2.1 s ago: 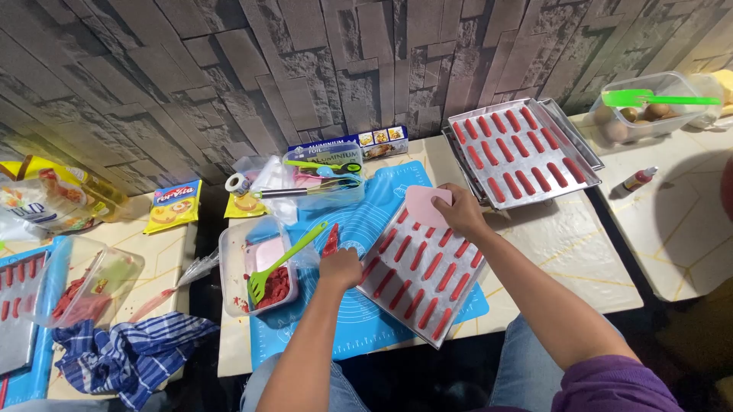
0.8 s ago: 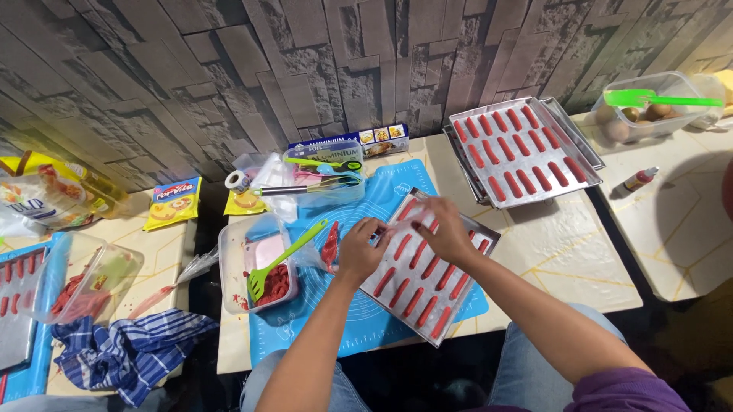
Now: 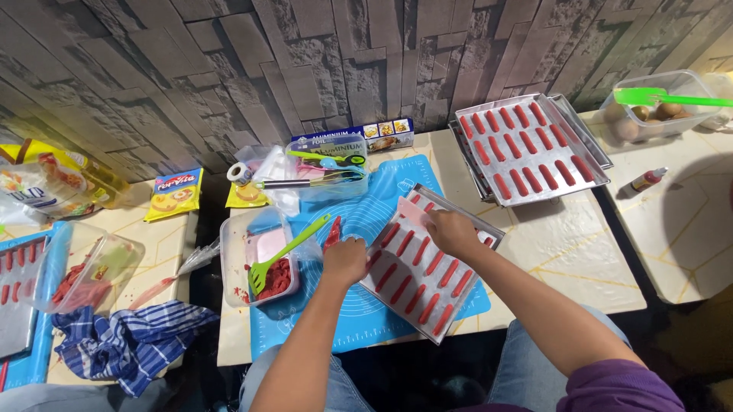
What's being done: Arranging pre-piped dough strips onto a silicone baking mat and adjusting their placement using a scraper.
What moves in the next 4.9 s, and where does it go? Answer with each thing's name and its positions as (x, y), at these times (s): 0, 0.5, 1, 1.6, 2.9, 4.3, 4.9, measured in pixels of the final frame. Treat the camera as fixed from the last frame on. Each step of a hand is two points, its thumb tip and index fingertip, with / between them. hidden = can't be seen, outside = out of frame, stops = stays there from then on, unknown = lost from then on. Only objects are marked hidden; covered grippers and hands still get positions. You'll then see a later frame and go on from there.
pink plastic dough scraper: (413, 214) (415, 209) (413, 217) (412, 219) (420, 225) (437, 236) (444, 241)
lined metal baking tray with red dough strips: (429, 264) (430, 264) (430, 264) (430, 265) (429, 267) (420, 253) (423, 254)
left hand: (366, 259)/(360, 248) (358, 266)/(360, 257) (358, 264)/(361, 260) (360, 266)/(361, 262) (363, 259)/(361, 255) (354, 257)/(353, 241) (351, 262)/(353, 246)
right hand: (428, 228)/(428, 220) (427, 223)/(430, 216) (427, 229)/(427, 224) (426, 228)/(427, 227) (434, 233)/(435, 231) (451, 249)/(451, 242) (458, 251)/(457, 246)

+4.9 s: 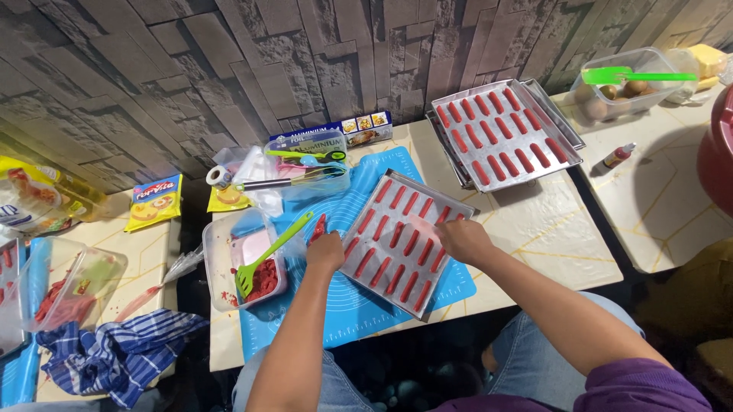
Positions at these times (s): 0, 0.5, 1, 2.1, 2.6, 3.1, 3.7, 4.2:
pink plastic dough scraper: (425, 229) (411, 253) (407, 251) (385, 248) (381, 242) stops
left hand: (335, 256)/(336, 241) (336, 255)/(338, 241) (338, 259)/(341, 238) (340, 256)/(346, 241) (345, 268)/(348, 243) (347, 271)/(355, 246) (344, 270)/(352, 248) (351, 242)/(358, 236)
right hand: (439, 238)/(438, 233) (424, 266)/(431, 262) (422, 264)/(430, 262) (408, 258)/(409, 257) (398, 250)/(400, 249) (390, 254)/(392, 254) (390, 252)/(391, 252) (389, 252)/(395, 248)

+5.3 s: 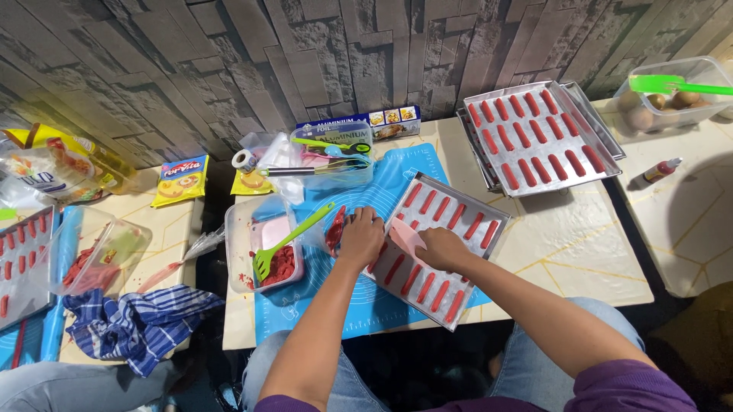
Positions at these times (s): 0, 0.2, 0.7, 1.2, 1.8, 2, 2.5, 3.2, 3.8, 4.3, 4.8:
pink plastic dough scraper: (405, 238) (404, 237) (397, 244) (389, 243) (387, 245) (391, 241) (413, 225) (414, 242) (420, 242) (419, 244) (401, 272)
lined metal baking tray with red dough strips: (436, 250) (436, 250) (436, 252) (437, 251) (437, 252) (436, 253) (429, 238) (422, 227) stops
left hand: (379, 231)/(377, 228) (369, 221)/(365, 219) (363, 262)/(359, 250) (369, 280)/(364, 245) (366, 278)/(363, 252) (367, 265)/(360, 254) (354, 241)/(357, 230) (396, 288)/(390, 290) (412, 303)/(401, 300) (412, 308)/(402, 302) (353, 243)/(338, 229)
right hand: (412, 252)/(424, 247) (414, 252)/(424, 246) (411, 255)/(404, 241) (400, 250)/(401, 250) (395, 254)/(399, 257) (400, 242)/(404, 246) (419, 234)/(424, 225) (422, 251)/(422, 241) (429, 247)/(431, 245) (429, 253)/(431, 245) (409, 281)/(412, 272)

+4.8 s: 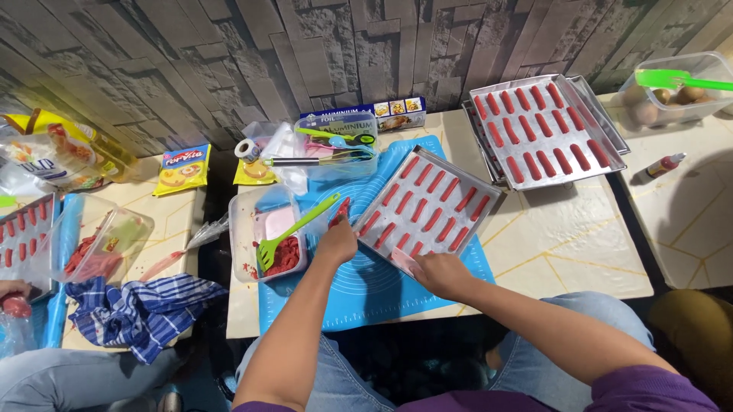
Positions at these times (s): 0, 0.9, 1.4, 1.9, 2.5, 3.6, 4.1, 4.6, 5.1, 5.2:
pink plastic dough scraper: (404, 261) (407, 261) (392, 258) (385, 257) (375, 253) (399, 225) (397, 223) (395, 218) (389, 222) (394, 217)
left hand: (357, 232)/(341, 218) (355, 237)/(356, 222) (365, 238)/(365, 236) (365, 237)/(366, 239) (362, 244)/(367, 241) (355, 237)/(355, 233) stops
right hand: (412, 270)/(415, 262) (416, 269)/(418, 260) (401, 265)/(404, 261) (394, 264)/(400, 263) (383, 260)/(387, 255) (414, 234)/(412, 228) (411, 236)/(412, 235) (408, 228)/(406, 222) (402, 230)/(402, 227) (406, 225)/(407, 221)

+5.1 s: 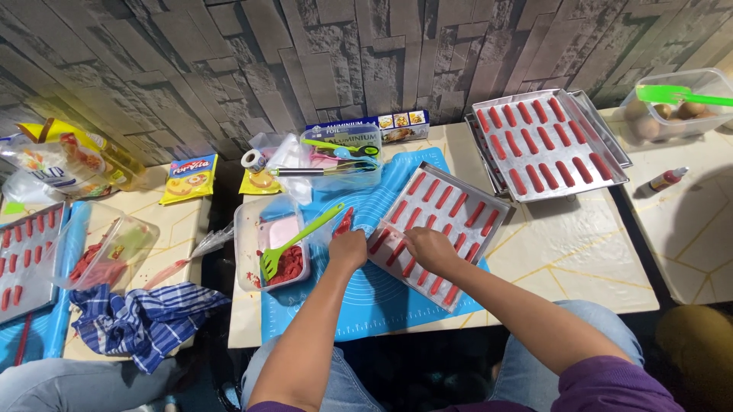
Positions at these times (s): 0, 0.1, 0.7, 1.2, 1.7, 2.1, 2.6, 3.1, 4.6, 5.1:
pink plastic dough scraper: (393, 233) (398, 229) (492, 173) (523, 164) (472, 193) (456, 200) (433, 221) (431, 217) (445, 220) (435, 218)
lined metal baking tray with red dough strips: (438, 237) (438, 237) (432, 233) (436, 230) (432, 237) (420, 256) (421, 263) stops
left hand: (358, 249)/(361, 243) (356, 247)/(360, 242) (368, 255)/(366, 257) (384, 244)/(370, 242) (365, 230)/(361, 221) (357, 234)/(359, 213) (358, 253)/(362, 237) (360, 249)/(362, 238) (361, 250)/(360, 239) (358, 245)/(362, 234)
right hand: (405, 242)/(405, 238) (409, 237)/(410, 233) (488, 182)/(497, 181) (518, 166)/(530, 161) (487, 208)/(485, 194) (474, 210)/(466, 199) (450, 227)/(443, 221) (445, 223)/(441, 218) (459, 228)/(455, 217) (448, 226)/(447, 218)

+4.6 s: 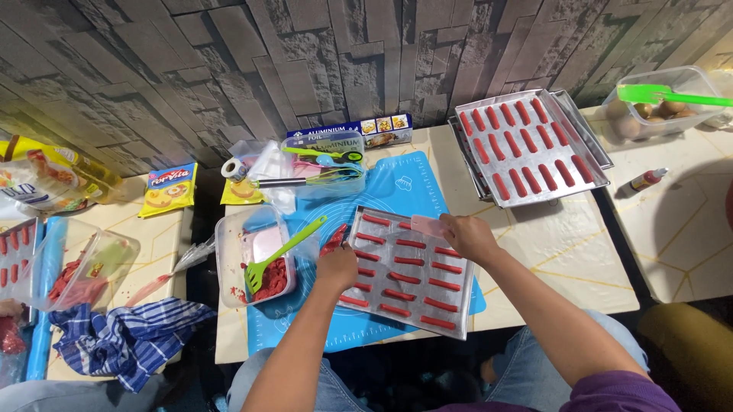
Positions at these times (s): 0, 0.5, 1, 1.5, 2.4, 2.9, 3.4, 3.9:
pink plastic dough scraper: (429, 227) (420, 225) (418, 230) (398, 234) (400, 223) (398, 226) (398, 227) (393, 238)
lined metal baking tray with red dough strips: (407, 272) (408, 272) (419, 281) (432, 292) stops
left hand: (346, 261)/(345, 248) (343, 255)/(347, 243) (354, 265)/(359, 241) (367, 274)/(373, 250) (365, 274)/(371, 247) (366, 275)/(372, 251) (368, 275)/(372, 250) (366, 264)/(366, 248)
right hand: (444, 235)/(440, 223) (433, 233)/(431, 225) (435, 236)/(428, 227) (412, 242)/(409, 235) (413, 226)/(413, 223) (415, 229)/(411, 226) (412, 231)/(407, 230) (409, 244)/(406, 239)

